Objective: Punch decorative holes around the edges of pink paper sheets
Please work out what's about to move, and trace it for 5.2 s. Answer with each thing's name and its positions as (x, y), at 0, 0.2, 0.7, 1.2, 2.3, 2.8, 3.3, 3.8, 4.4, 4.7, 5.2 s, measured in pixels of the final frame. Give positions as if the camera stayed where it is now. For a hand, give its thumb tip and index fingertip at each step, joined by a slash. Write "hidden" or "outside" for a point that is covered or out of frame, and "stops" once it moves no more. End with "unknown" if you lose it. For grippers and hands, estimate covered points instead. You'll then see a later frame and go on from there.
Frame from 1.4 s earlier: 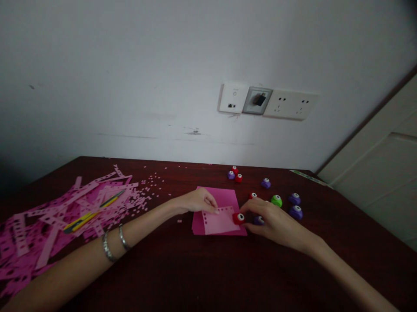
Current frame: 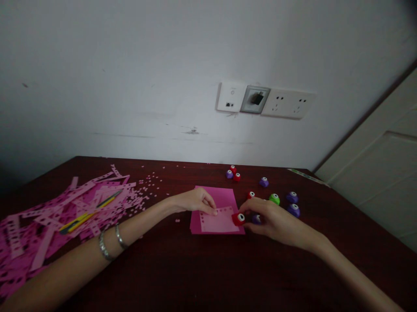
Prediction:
red craft punch: (238, 219) (238, 218) (239, 219) (239, 219) (240, 212) (240, 208) (245, 208) (254, 189) (250, 183) stops
left hand: (216, 215)/(216, 215) (217, 216)/(216, 215) (217, 216)/(217, 216) (216, 216)/(216, 215) (218, 211)/(218, 211) (218, 209)/(218, 209) (215, 207)/(215, 208) (211, 204)/(214, 202) (218, 224)/(217, 209) (218, 225)/(219, 210) (220, 219)/(221, 207)
right hand: (246, 224)/(240, 218) (246, 225)/(241, 218) (246, 226)/(241, 218) (246, 226)/(240, 219) (247, 219)/(243, 212) (245, 216)/(239, 210) (250, 213)/(244, 206) (258, 193)/(253, 190) (251, 185)/(251, 185) (251, 186)/(250, 184) (266, 197)/(260, 193)

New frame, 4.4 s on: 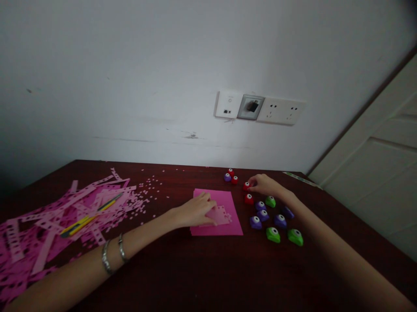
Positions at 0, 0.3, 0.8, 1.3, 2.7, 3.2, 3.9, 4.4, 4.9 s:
purple craft punch: (227, 178) (227, 178) (227, 178) (227, 177) (231, 221) (241, 218) (241, 218) (238, 221) (237, 223)
left hand: (217, 226)/(216, 212) (217, 226)/(218, 212) (219, 220)/(219, 210) (228, 181)/(224, 177) (233, 232)/(229, 220) (206, 213)/(204, 207) (207, 208)/(208, 208) stops
right hand: (249, 188)/(248, 188) (248, 189)/(247, 187) (263, 199)/(257, 195) (261, 220)/(254, 219) (237, 229)/(230, 220) (245, 225)/(241, 219) (247, 223)/(241, 217) (244, 226)/(240, 220) (244, 228)/(238, 221)

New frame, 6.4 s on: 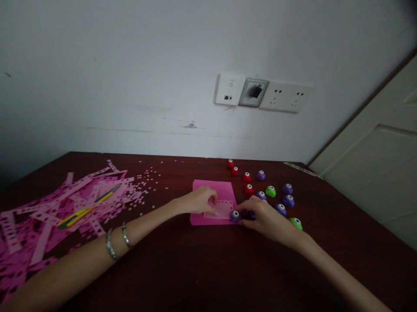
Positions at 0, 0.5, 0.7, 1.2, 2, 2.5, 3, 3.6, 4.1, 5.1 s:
purple craft punch: (235, 216) (235, 216) (235, 217) (236, 217) (236, 218) (236, 219) (235, 218) (235, 216) (243, 216) (306, 216)
left hand: (219, 216)/(216, 204) (219, 217)/(217, 203) (225, 203)/(219, 199) (232, 202)/(226, 206) (243, 216)/(232, 218) (241, 223)/(228, 217) (238, 216)/(227, 215) (217, 218)/(217, 209) stops
right hand: (240, 221)/(235, 214) (240, 223)/(235, 214) (241, 212)/(240, 208) (236, 213)/(247, 220) (243, 215)/(245, 223) unknown

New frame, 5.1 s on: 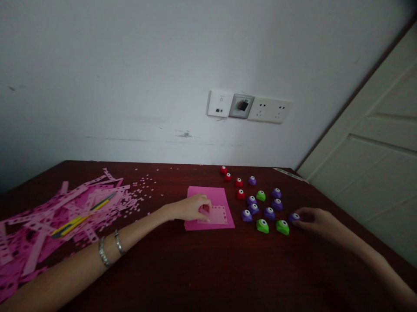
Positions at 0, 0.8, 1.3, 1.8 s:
red craft punch: (227, 177) (227, 176) (225, 174) (212, 182)
left hand: (210, 223)/(210, 214) (231, 182)/(223, 176) (226, 179)/(222, 176) (210, 186)/(212, 181)
right hand: (293, 220)/(292, 218) (249, 212)/(250, 216) (248, 209)/(250, 216) (240, 197)/(237, 198)

